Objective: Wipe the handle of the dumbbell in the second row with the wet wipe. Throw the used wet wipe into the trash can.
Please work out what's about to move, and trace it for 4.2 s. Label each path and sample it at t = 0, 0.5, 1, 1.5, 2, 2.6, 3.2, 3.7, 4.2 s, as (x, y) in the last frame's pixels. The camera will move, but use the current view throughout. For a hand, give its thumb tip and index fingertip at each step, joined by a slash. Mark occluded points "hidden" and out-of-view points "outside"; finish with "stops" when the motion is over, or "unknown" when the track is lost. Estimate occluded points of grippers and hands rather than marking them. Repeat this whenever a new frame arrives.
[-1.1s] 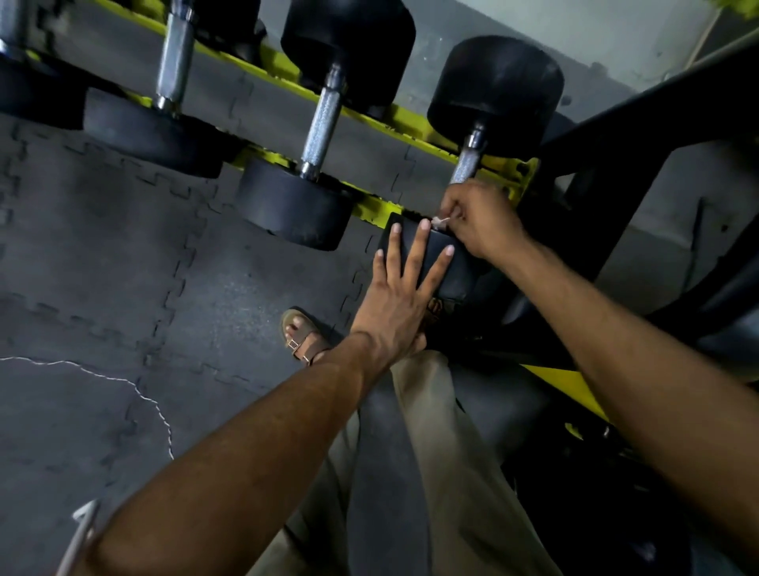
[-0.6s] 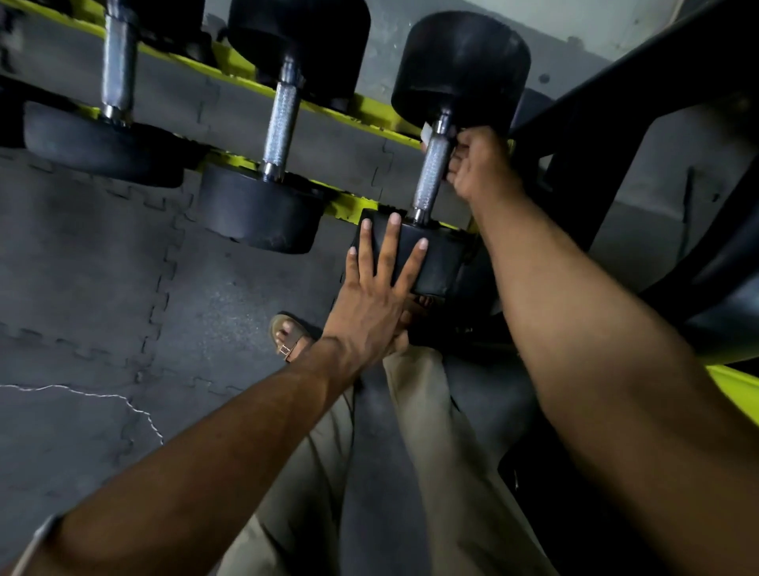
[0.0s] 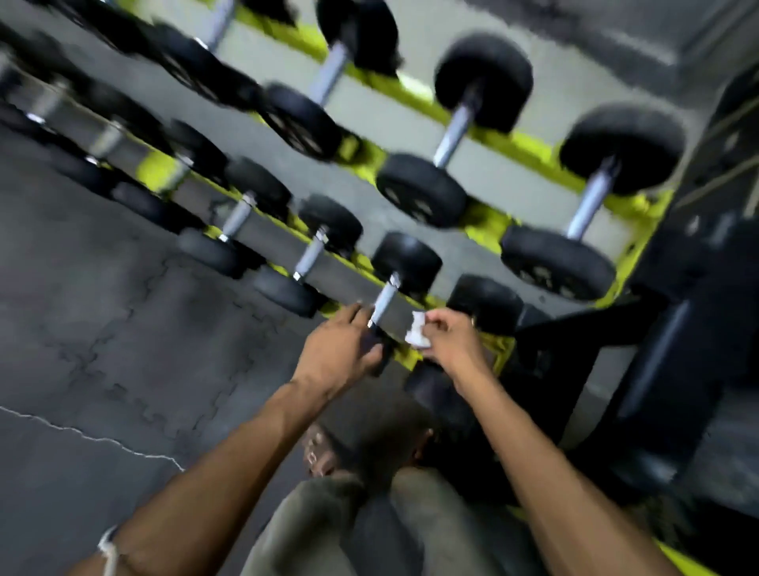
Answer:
white wet wipe: (416, 330) outside hidden outside outside outside outside outside outside
left hand: (383, 345)/(370, 304) outside unknown
right hand: (419, 327)/(414, 320) outside unknown

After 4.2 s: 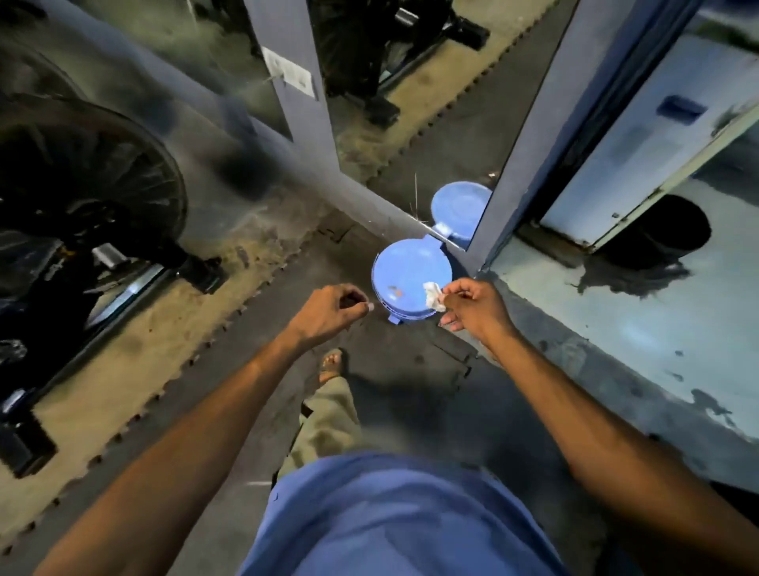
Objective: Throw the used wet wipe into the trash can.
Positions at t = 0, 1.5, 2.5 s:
white wet wipe: (434, 296) (386, 230) (406, 245)
left hand: (370, 304)/(365, 305) (345, 224)/(345, 227) (348, 228)/(346, 230)
right hand: (443, 298)/(442, 299) (394, 234)/(389, 234) (404, 255)/(408, 250)

